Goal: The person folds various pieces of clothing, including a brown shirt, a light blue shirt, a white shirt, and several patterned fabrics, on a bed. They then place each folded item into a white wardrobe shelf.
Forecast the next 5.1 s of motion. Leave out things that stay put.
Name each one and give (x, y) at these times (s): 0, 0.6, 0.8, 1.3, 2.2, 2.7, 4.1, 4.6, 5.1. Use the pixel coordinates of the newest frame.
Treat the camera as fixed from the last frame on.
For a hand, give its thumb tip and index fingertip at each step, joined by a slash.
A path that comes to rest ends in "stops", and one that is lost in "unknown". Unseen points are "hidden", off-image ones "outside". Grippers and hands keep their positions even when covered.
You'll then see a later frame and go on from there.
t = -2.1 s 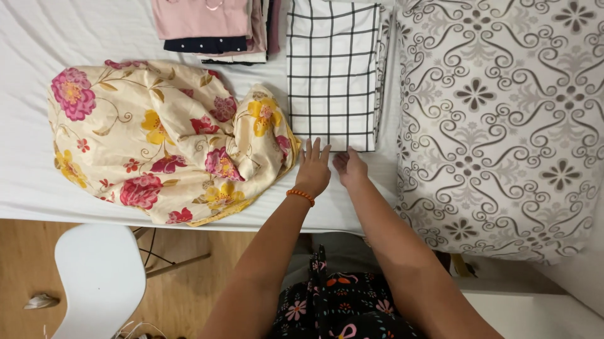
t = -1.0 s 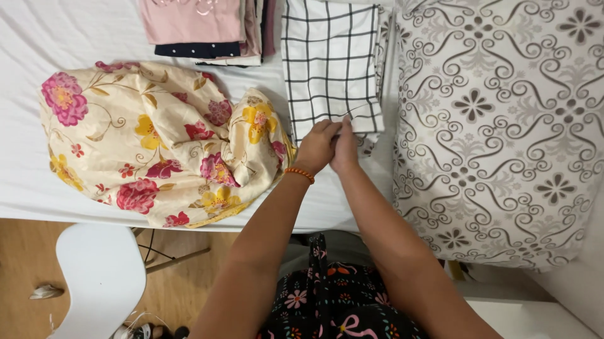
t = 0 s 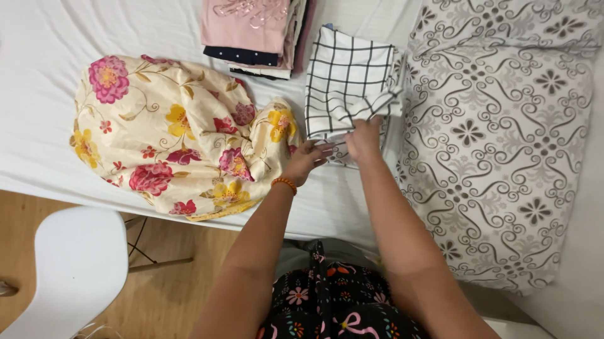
white cloth with black grid pattern: (350, 85) (299, 125) (217, 182) (166, 239) outside outside outside outside outside
left hand: (322, 151)/(323, 141) (245, 167)/(261, 161) (192, 204)/(221, 194) (144, 269)/(161, 256) outside outside unknown
right hand: (354, 127)/(363, 116) (301, 155)/(284, 117) (226, 226)/(197, 194) (150, 279)/(126, 254) outside outside outside outside outside

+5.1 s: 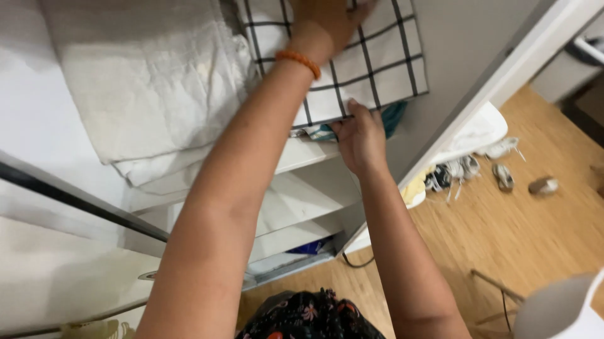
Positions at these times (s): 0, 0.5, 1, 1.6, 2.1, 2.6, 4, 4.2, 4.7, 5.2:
white cloth with black grid pattern: (349, 57) (328, 27) (321, 28) (309, 25) (329, 34) (339, 63) hidden hidden hidden hidden
right hand: (352, 102)/(347, 100) (370, 119)/(366, 121) outside outside (351, 77)/(351, 48) (370, 171)/(370, 137) outside outside outside outside

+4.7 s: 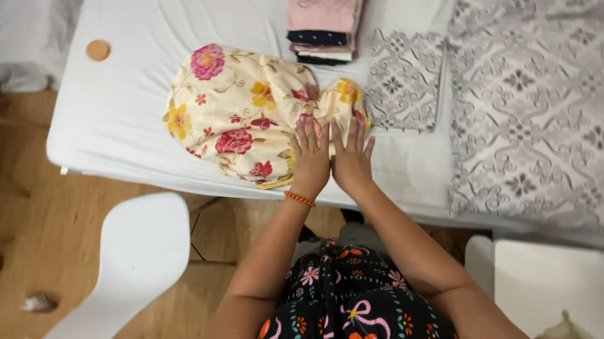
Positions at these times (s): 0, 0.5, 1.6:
left hand: (326, 153)/(323, 122) (392, 152)/(400, 122) (403, 123)/(407, 108)
right hand: (336, 158)/(336, 122) (406, 162)/(424, 133) (435, 116)/(428, 110)

